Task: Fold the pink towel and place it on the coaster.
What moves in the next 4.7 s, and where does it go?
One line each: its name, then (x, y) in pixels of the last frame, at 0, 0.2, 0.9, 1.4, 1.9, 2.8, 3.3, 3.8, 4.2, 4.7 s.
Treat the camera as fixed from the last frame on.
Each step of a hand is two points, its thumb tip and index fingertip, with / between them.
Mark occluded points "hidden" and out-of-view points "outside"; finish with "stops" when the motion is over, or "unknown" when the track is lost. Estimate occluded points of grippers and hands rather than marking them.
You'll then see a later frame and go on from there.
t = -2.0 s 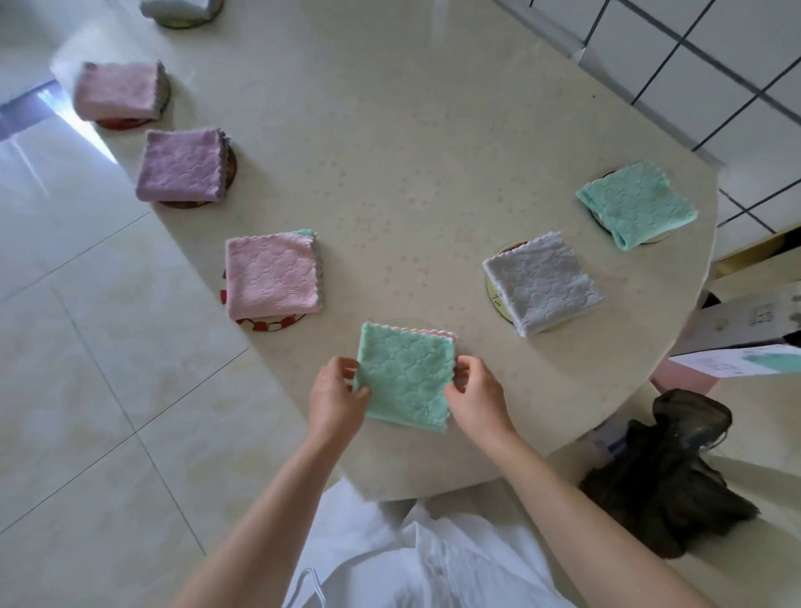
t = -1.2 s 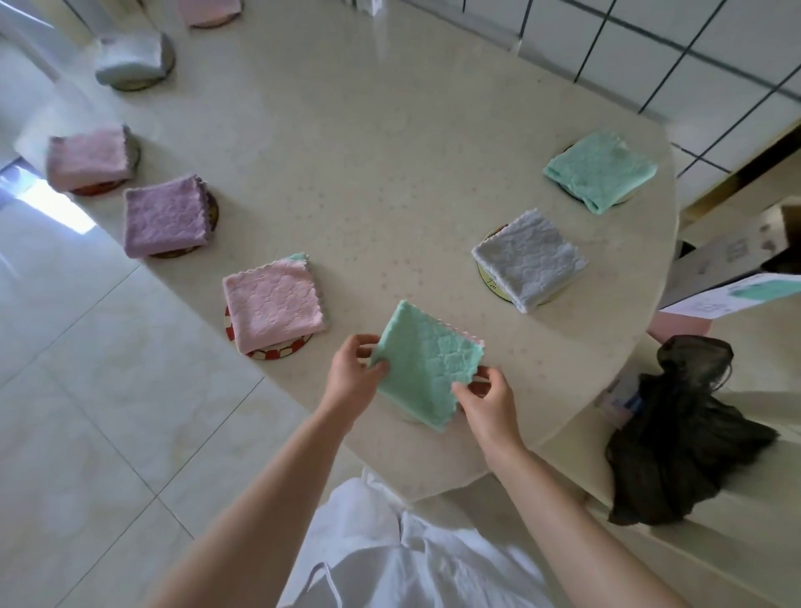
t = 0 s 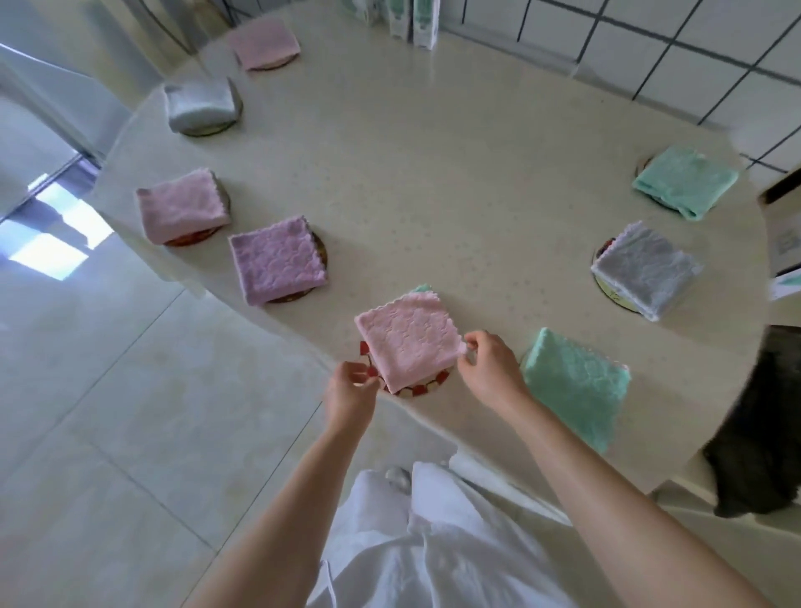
purple folded towel: (277, 259) (277, 259) (277, 259) (277, 259) (277, 259) (270, 258) (271, 248) (269, 225) (273, 251) (253, 243)
left hand: (376, 380)/(370, 371) (379, 379)/(373, 370) (375, 336)/(375, 323) (373, 332)/(379, 323) (361, 344)/(359, 339) (244, 289)/(247, 289) (251, 257)/(246, 266) (248, 226)/(254, 223) (249, 255)/(249, 248) (210, 253)/(211, 246)
right hand: (463, 358)/(467, 342) (456, 343)/(465, 324) (448, 342)/(449, 343) (437, 355)/(441, 370) (462, 337)/(466, 346) (314, 262)/(326, 257) (303, 240)/(321, 249) (306, 238)/(306, 246) (300, 276)/(306, 276) (297, 257)/(312, 240)

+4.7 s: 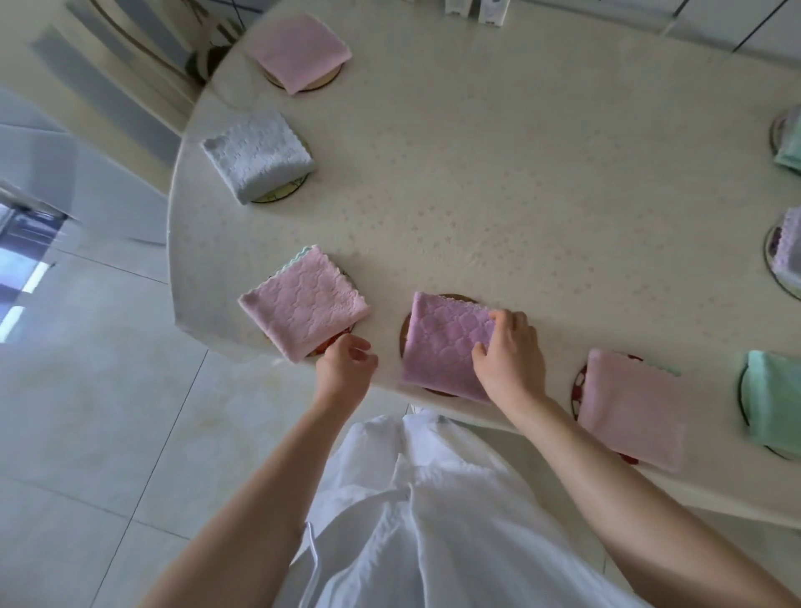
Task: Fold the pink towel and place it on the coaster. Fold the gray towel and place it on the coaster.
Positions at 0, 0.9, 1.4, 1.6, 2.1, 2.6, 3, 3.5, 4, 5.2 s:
purple folded towel: (448, 346) (419, 327) (419, 327) (419, 327) (419, 327) (419, 327) (419, 327) (419, 327) (419, 327) hidden
pink folded towel: (304, 302) (306, 308) (304, 307) (306, 301) (322, 311) (319, 314) (329, 324) stops
gray folded towel: (258, 157) (258, 157) (258, 157) (258, 157) (258, 157) (258, 157) (258, 157) (257, 163) (262, 154) (279, 198)
left hand: (370, 359)/(369, 349) (291, 340)/(283, 346) (287, 335)/(272, 335) (275, 322)/(271, 324) (269, 305)/(261, 303) (228, 304)/(226, 298) (215, 217)/(217, 212) (230, 179)/(233, 183) (229, 152)/(224, 148) (240, 82)/(243, 75)
right hand: (486, 343)/(495, 317) (336, 282)/(349, 276) (317, 280)/(334, 278) (324, 279)/(337, 285) (332, 313)/(346, 323) (346, 289)/(360, 274) (311, 207)/(324, 192) (293, 153)/(305, 149) (282, 140)/(289, 142) (315, 90)/(330, 81)

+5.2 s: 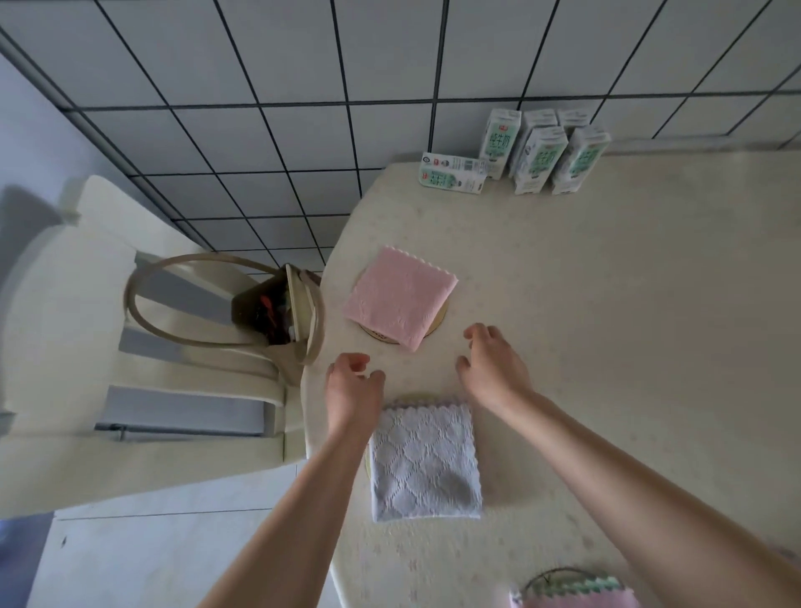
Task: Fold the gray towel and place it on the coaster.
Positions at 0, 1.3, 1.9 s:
left hand: (373, 372)/(366, 356) (389, 301)/(384, 293) (371, 298)/(349, 286)
right hand: (465, 352)/(468, 330) (447, 270)/(445, 266) (441, 305)/(441, 297)

